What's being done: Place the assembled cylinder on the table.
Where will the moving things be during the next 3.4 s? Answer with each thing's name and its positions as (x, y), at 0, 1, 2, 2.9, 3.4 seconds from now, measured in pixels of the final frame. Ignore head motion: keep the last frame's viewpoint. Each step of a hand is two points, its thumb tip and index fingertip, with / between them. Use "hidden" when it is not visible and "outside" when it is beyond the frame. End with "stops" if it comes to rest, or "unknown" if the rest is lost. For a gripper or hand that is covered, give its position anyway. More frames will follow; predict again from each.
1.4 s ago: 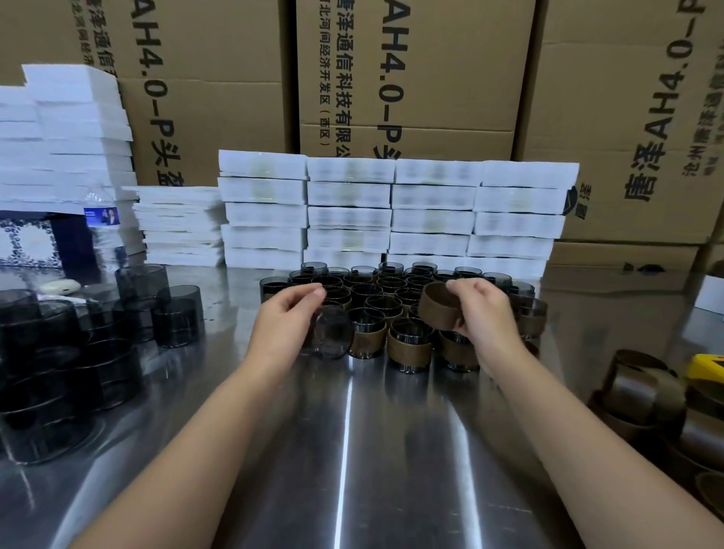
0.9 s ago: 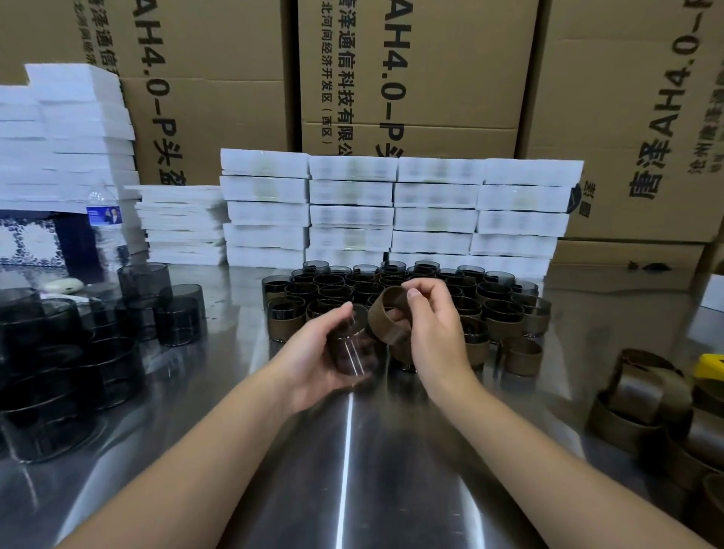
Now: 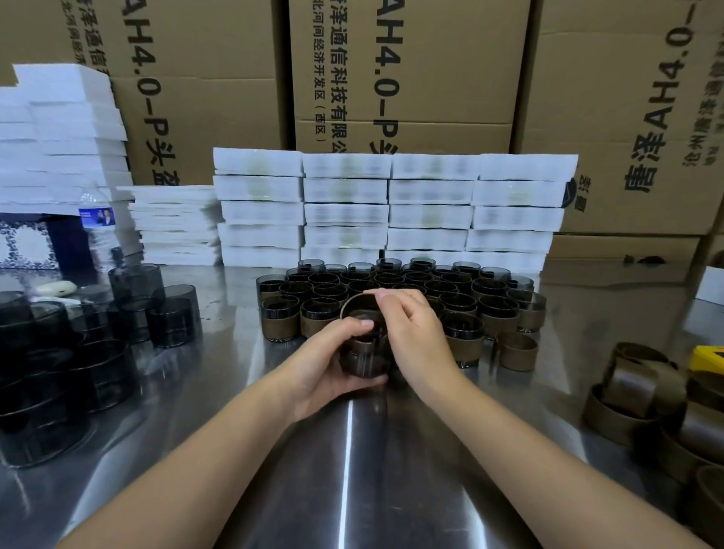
smoky glass cup: (363, 349) (363, 328) (361, 336) (347, 343) (345, 345)
brown ring sleeve: (363, 314) (364, 315) (361, 326) (353, 340) (350, 342)
left hand: (375, 328)/(385, 324) (365, 315)/(369, 301) (348, 287)/(381, 304) (352, 298)/(372, 321) (351, 299)/(367, 321)
right hand: (377, 294)/(357, 294) (374, 291)/(366, 300) (373, 290)/(355, 321) (354, 300)/(334, 322) (355, 300)/(330, 312)

